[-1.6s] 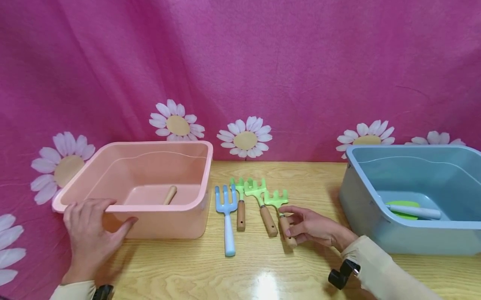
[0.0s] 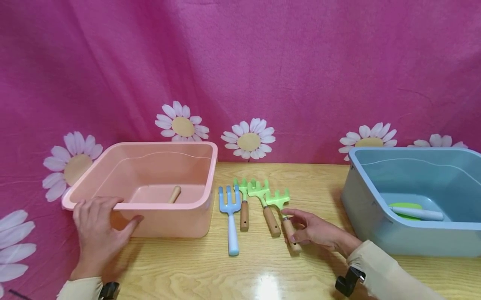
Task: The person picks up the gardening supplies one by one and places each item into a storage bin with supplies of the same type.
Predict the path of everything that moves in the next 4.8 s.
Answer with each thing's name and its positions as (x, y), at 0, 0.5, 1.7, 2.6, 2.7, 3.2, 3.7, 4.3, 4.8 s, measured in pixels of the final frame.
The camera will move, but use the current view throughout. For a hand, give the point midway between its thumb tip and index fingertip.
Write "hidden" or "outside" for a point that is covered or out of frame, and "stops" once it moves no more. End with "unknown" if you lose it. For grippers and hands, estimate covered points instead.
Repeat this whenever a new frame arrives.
green hand rake with wooden handle: (285, 219) (285, 212) (271, 201) (233, 159) (225, 156) (199, 151) (168, 161) (163, 167) (160, 170)
right hand: (286, 221) (288, 213) (276, 204) (242, 166) (235, 164) (208, 159) (179, 167) (177, 171) (174, 174)

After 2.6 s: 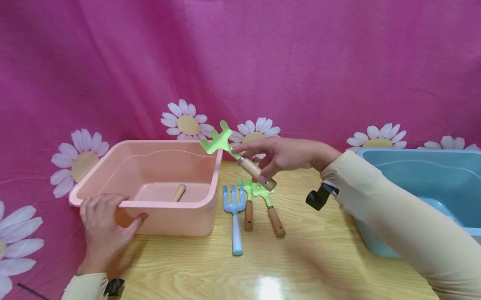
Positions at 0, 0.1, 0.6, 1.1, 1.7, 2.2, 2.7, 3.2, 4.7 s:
green hand rake with wooden handle: (240, 159) (232, 156) (205, 151) (174, 160) (169, 166) (166, 169) (168, 194) stops
right hand: (248, 166) (241, 164) (214, 158) (184, 165) (182, 170) (180, 173) (187, 153) (201, 149) (264, 183)

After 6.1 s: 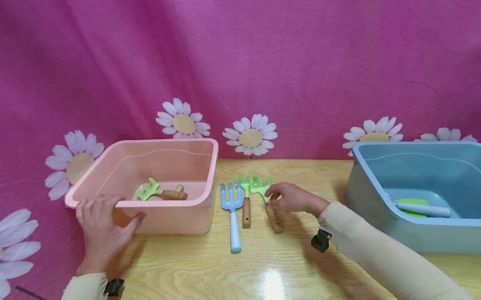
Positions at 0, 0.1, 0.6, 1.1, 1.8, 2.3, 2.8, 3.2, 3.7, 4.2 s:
right hand: (269, 199) (268, 200) (268, 201) (270, 208) (269, 202) (269, 204) (272, 205) stops

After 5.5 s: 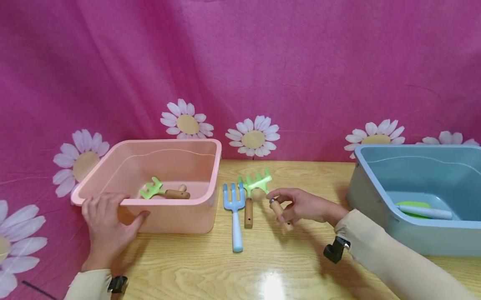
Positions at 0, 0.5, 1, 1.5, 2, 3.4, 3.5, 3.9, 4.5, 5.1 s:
green hand rake with wooden handle: (271, 201) (268, 190) (268, 186) (266, 182) (258, 173) (202, 161) (199, 161) (194, 164) (177, 164) (172, 167)
right hand: (273, 207) (271, 198) (272, 194) (271, 191) (263, 182) (210, 168) (209, 168) (203, 170) (186, 169) (182, 170)

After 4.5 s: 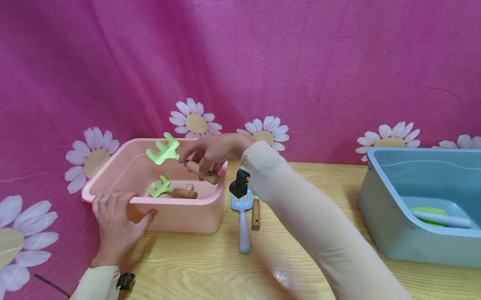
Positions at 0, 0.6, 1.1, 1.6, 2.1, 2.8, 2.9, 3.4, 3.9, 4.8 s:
green hand rake with wooden handle: (186, 163) (181, 166) (172, 189) stops
right hand: (195, 168) (190, 169) (200, 153) (226, 151) (244, 158) (254, 180) (255, 185) (256, 201) (257, 200) (261, 197)

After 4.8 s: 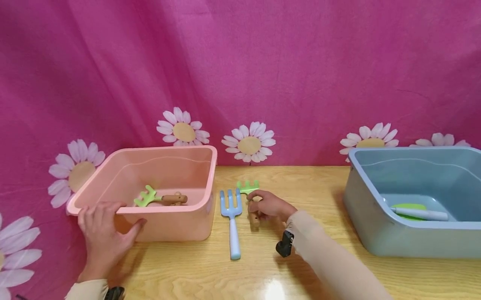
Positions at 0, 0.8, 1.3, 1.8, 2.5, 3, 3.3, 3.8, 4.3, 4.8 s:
green hand rake with wooden handle: (251, 204) (251, 202) (250, 202) (251, 202) (250, 202) (255, 192) (257, 187) (253, 174) (243, 158) (214, 150)
right hand: (251, 202) (252, 204) (253, 205) (254, 205) (254, 206) (260, 200) (260, 193) (258, 180) (246, 165) (219, 157)

